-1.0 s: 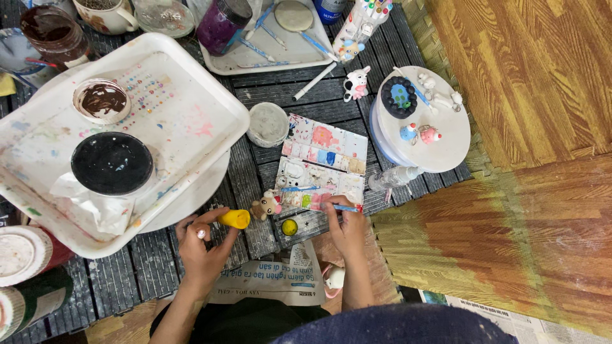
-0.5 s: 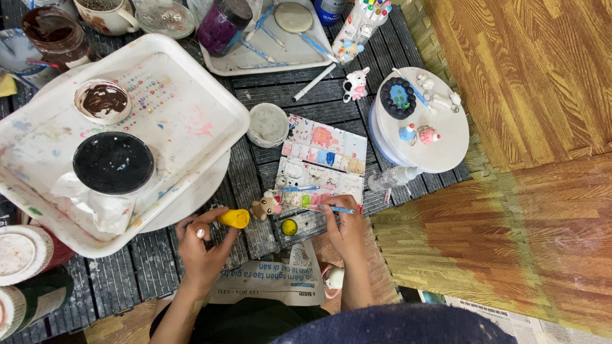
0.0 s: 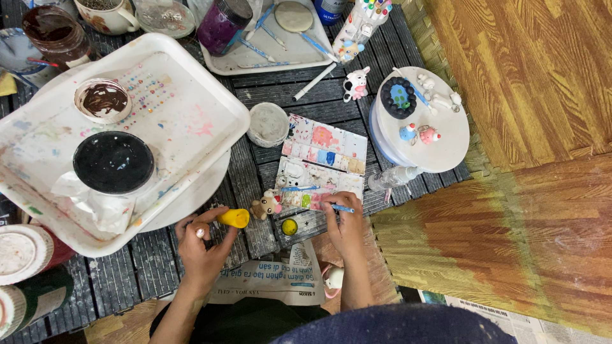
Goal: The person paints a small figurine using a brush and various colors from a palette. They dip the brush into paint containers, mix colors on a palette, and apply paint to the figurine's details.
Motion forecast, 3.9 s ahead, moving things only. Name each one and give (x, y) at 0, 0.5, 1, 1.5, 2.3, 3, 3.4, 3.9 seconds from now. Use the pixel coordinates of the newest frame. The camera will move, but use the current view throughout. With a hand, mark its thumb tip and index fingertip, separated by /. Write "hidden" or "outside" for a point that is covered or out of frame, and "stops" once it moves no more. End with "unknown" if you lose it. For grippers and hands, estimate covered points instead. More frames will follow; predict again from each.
blue-handled paintbrush: (339, 207) (337, 209) (331, 218) (335, 228) (305, 238) (283, 227) (267, 220) (266, 219)
yellow paint bottle: (234, 218) (234, 218) (235, 219) (234, 221) (235, 220) (238, 221) (228, 226) (225, 244)
black bottle cap with yellow inside: (289, 226) (289, 226) (289, 226) (289, 226) (289, 227) (261, 217) (242, 225) (241, 236)
small cream figurine piece: (200, 233) (201, 233) (202, 232) (204, 233) (204, 233) (213, 237) (205, 242) (196, 227)
left hand: (234, 224)/(209, 234) (233, 225)/(209, 232) (234, 225)/(212, 227) (234, 227)/(214, 224) (235, 226)/(212, 225) (238, 229)/(214, 231) (231, 236)/(208, 230) (227, 257)/(214, 232)
right hand: (325, 204)/(324, 204) (324, 204)/(322, 203) (321, 211)/(320, 209) (323, 218)/(322, 213) (282, 242)/(298, 224) (262, 229)/(271, 214) (243, 236)/(258, 221) (239, 246)/(249, 224)

